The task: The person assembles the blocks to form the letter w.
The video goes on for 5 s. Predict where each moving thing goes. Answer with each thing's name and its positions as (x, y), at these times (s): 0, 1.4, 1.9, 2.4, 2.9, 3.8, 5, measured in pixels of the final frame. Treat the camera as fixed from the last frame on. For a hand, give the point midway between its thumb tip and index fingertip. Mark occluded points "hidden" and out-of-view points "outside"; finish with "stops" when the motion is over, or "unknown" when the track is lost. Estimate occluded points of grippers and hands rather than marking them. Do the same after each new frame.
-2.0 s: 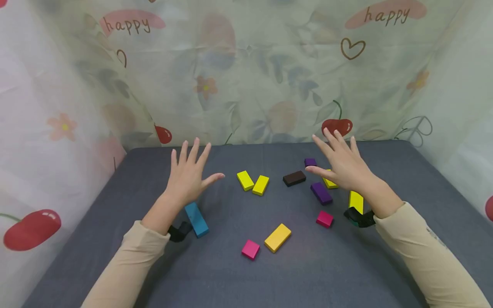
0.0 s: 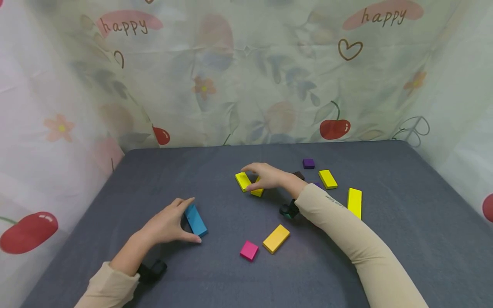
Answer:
blue rectangular block: (196, 220) (223, 204) (227, 202) stops
yellow rectangular block: (243, 181) (243, 181) (242, 180) (234, 176) (225, 174) (218, 179) (217, 181)
left hand: (200, 215) (226, 200) (230, 199) (231, 199) (228, 198) (227, 203) (227, 202)
right hand: (243, 179) (241, 180) (239, 179) (231, 175) (223, 173) (216, 179) (218, 178)

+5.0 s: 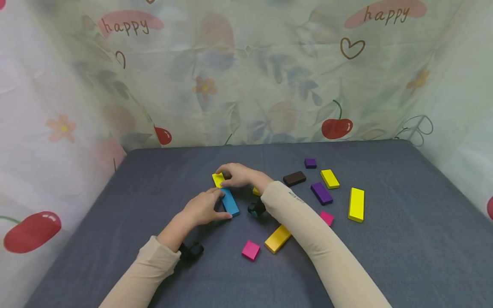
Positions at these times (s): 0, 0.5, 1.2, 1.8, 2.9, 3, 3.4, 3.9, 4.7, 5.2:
pink square block: (251, 251) (251, 251) (251, 251) (251, 251) (251, 251) (251, 251) (249, 235) (248, 220) (246, 218) (245, 218)
left hand: (228, 202) (229, 202) (226, 192) stops
right hand: (219, 178) (226, 175) (235, 194) (241, 221) (251, 245) (251, 245) (251, 232) (250, 219) stops

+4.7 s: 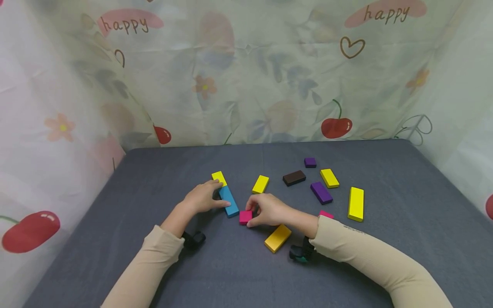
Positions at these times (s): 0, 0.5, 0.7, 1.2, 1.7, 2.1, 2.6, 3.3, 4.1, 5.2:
yellow rectangular block: (260, 185) (260, 185) (260, 185) (260, 185) (260, 185) (260, 185) (260, 185) (262, 188) (258, 201) (258, 203)
right hand: (247, 217) (247, 217) (247, 217) (251, 208) (260, 190) (262, 185) (262, 183) (263, 185) (260, 198) (260, 200)

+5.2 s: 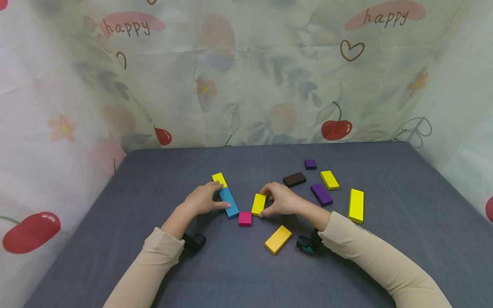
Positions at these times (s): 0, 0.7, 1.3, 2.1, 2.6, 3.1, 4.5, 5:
orange-yellow rectangular block: (278, 240) (278, 240) (277, 238) (277, 222) (275, 202) (270, 186) (263, 184) (263, 185)
right hand: (260, 202) (271, 214) (270, 232) (271, 218) (269, 199) (265, 184) (259, 182) (260, 182)

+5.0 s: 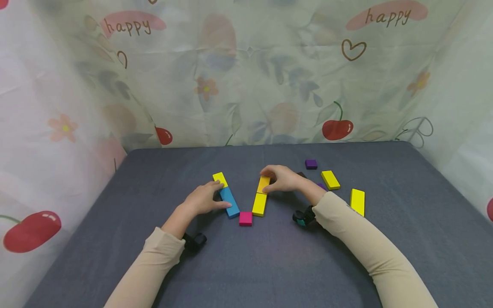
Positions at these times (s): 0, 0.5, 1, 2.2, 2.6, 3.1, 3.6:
right hand: (261, 181) (262, 181) (283, 165) (311, 165) (312, 166) (309, 167) (308, 169)

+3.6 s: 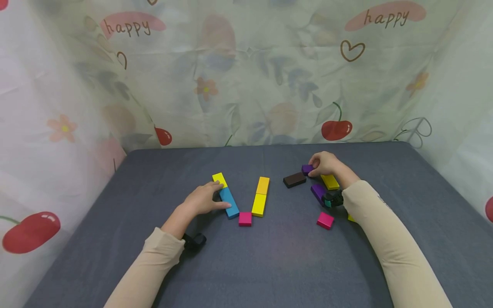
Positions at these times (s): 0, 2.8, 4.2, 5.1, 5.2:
small purple square block: (307, 170) (275, 175) stops
right hand: (307, 170) (275, 174) (291, 180) stops

